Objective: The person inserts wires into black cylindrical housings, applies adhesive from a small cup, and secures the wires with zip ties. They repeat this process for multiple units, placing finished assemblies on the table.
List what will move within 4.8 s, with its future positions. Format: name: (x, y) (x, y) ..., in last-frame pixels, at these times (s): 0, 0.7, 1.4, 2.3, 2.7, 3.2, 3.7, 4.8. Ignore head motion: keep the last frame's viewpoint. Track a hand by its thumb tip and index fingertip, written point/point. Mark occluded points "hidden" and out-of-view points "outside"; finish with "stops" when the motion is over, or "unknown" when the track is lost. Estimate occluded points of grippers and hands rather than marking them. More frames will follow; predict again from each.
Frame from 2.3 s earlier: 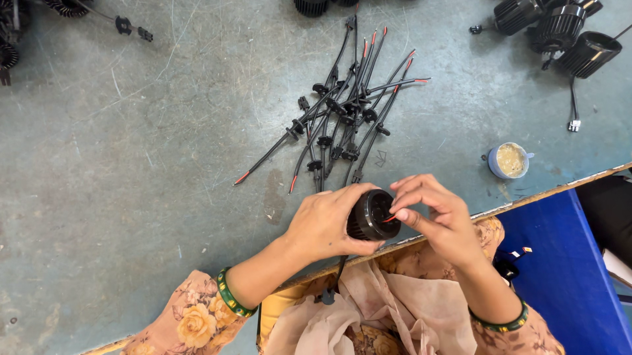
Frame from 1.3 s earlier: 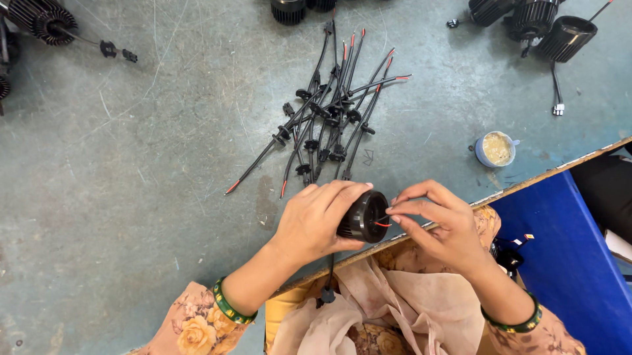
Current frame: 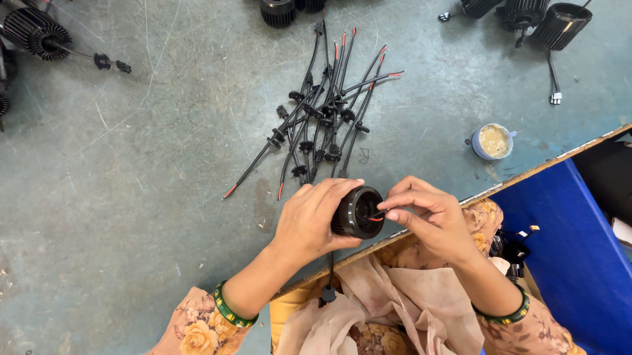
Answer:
black finned cylindrical housing: (357, 213) (359, 213) (359, 212) (371, 226) (376, 232) (365, 220) (365, 228) (477, 192)
black cable with red tip: (332, 260) (331, 262) (332, 266) (327, 276) (411, 265) (414, 235) (443, 214) (514, 148)
left hand: (358, 239)/(359, 181) (360, 240)/(359, 183) (360, 243)/(358, 182) (371, 255)/(364, 197) (373, 261)/(369, 203) (371, 255)/(360, 199) (372, 263)/(366, 210) (559, 149)/(551, 141)
right hand: (391, 215)/(384, 208) (382, 222)/(379, 209) (382, 234)/(377, 220) (387, 252)/(389, 245) (437, 290)/(447, 281) (390, 232)/(385, 211) (446, 208)/(433, 206) (475, 157)/(463, 146)

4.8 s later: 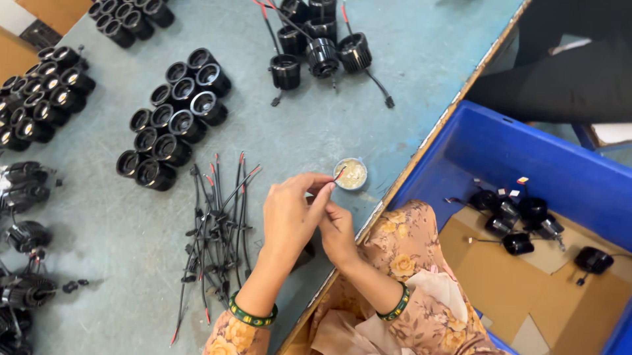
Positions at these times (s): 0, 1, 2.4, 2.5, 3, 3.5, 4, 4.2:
black finned cylindrical housing: (305, 250) (305, 250) (299, 231) (298, 232) (298, 233) (297, 230) (294, 235) (295, 253)
black cable with red tip: (324, 191) (313, 197) (330, 166) (330, 166) (328, 164) (316, 160) (306, 160) (322, 169)
left hand: (330, 186)/(327, 180) (317, 193)/(314, 185) (340, 166)/(334, 159) (339, 165)/(334, 159) (338, 165)/(333, 160) (331, 154)/(326, 150) (321, 150)/(317, 144) (336, 161)/(332, 155)
right hand: (315, 208)/(304, 204) (330, 194)/(327, 191) (289, 216)/(299, 186) (289, 217)/(300, 186) (289, 217)/(297, 192) (291, 216)/(298, 186) (288, 226)/(291, 199) (288, 237)/(290, 217)

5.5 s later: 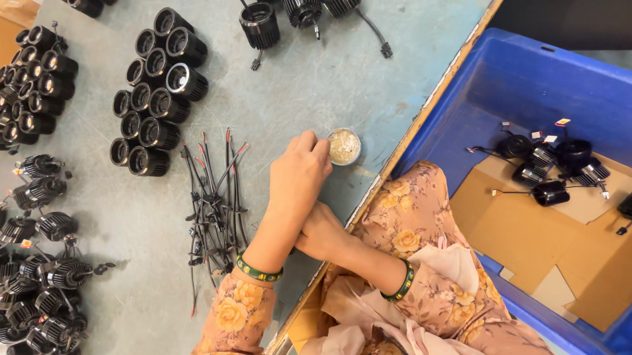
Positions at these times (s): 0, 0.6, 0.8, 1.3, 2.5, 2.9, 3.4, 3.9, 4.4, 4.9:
black finned cylindrical housing: hidden (295, 238) (300, 221) (288, 227) (324, 197) (316, 206) (310, 186) (335, 17) outside outside
black cable with red tip: hidden (312, 147) (292, 154) (247, 219) (299, 166) (292, 176) (283, 152) outside outside outside
left hand: (326, 158)/(322, 153) (320, 149)/(317, 143) (304, 142)/(304, 134) (205, 222)/(204, 208) (158, 237)/(170, 227) (146, 248)/(162, 238) (171, 239)/(181, 231) (185, 223)/(189, 216) (191, 215)/(194, 210) (200, 220)/(207, 215)
right hand: (286, 230)/(284, 217) (286, 227)/(285, 211) (281, 227)/(282, 198) (260, 266)/(254, 225) (261, 255)/(252, 218) (259, 269)/(251, 229) (255, 266)/(227, 211) (283, 87)/(244, 29) (254, 58)/outside (284, 141)/(273, 109)

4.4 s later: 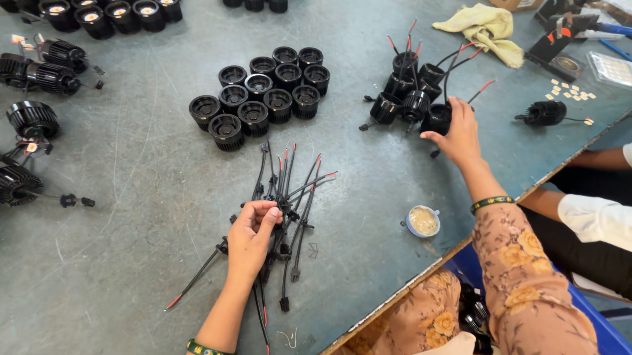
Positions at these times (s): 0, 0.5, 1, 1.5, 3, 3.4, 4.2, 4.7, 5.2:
black finned cylindrical housing: (227, 132) (227, 132) (227, 132) (232, 134) (242, 274) (241, 279) (226, 283) (219, 292) (342, 277)
black cable with red tip: (298, 191) (298, 191) (298, 191) (298, 191) (267, 209) (301, 170) (348, 286) (374, 299) (416, 327)
left hand: (275, 211)/(274, 207) (280, 220)/(282, 219) (274, 191)/(270, 197) (277, 127)/(239, 108) (212, 280)/(223, 275) (213, 283)/(224, 278) (203, 281)/(219, 276) (200, 284)/(215, 277) (362, 311)/(352, 265)
right hand: (413, 131)/(449, 82) (428, 200)/(430, 174) (355, 278)/(347, 259) (365, 259)/(353, 245) (252, 191)/(274, 200) (289, 122)/(285, 121) (339, 248)/(322, 245) (355, 271)/(352, 265) (411, 297)/(406, 286)

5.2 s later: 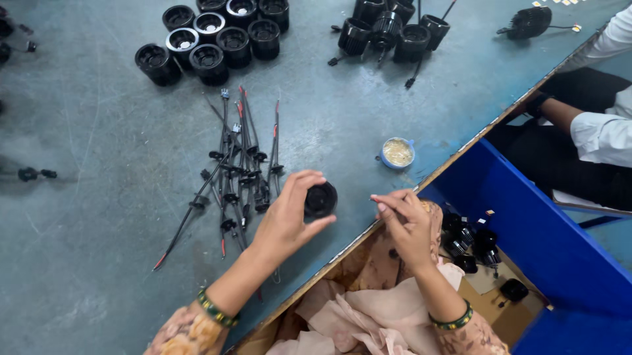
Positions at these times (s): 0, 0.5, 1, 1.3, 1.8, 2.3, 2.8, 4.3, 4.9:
black finned cylindrical housing: (318, 199) (318, 184) stops
black cable with red tip: (392, 237) (376, 241) (409, 230) (439, 205) (403, 153) (401, 153) (401, 151) (432, 174) (463, 167)
left hand: (332, 219)/(318, 179) (352, 215)/(349, 211) (344, 220)/(343, 215) (322, 242)/(321, 235) (316, 238)/(316, 231) stops
right hand: (380, 205)/(375, 197) (366, 218)/(362, 214) (400, 197)/(400, 194) (420, 162)/(422, 159) (405, 152)/(409, 150) (404, 152)/(407, 150) (405, 149)/(409, 148) (428, 144)/(429, 137) (410, 148)/(410, 144)

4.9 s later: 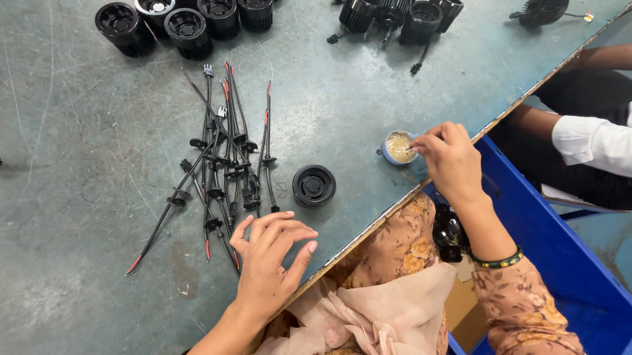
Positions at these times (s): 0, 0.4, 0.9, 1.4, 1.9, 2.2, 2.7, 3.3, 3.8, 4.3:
black cable with red tip: (474, 173) (475, 174) (475, 174) (478, 176) (433, 229) (358, 265) (329, 261) (325, 255) (323, 259) (331, 257)
left hand: (311, 245)/(311, 237) (310, 246)/(311, 238) (311, 247)/(312, 239) (311, 248)/(311, 238) (313, 253)/(312, 245) (317, 254)/(313, 242) (313, 237)/(308, 232) (302, 226)/(305, 222) (300, 229)/(304, 227) (312, 224)/(319, 228)
right hand: (416, 147)/(416, 143) (413, 148)/(413, 145) (413, 148)/(413, 146) (419, 148)/(419, 143) (428, 172)/(426, 173) (351, 214)/(349, 216) (328, 224)/(325, 228) (320, 241)/(320, 236) (318, 250)/(319, 243) (336, 256)/(332, 252)

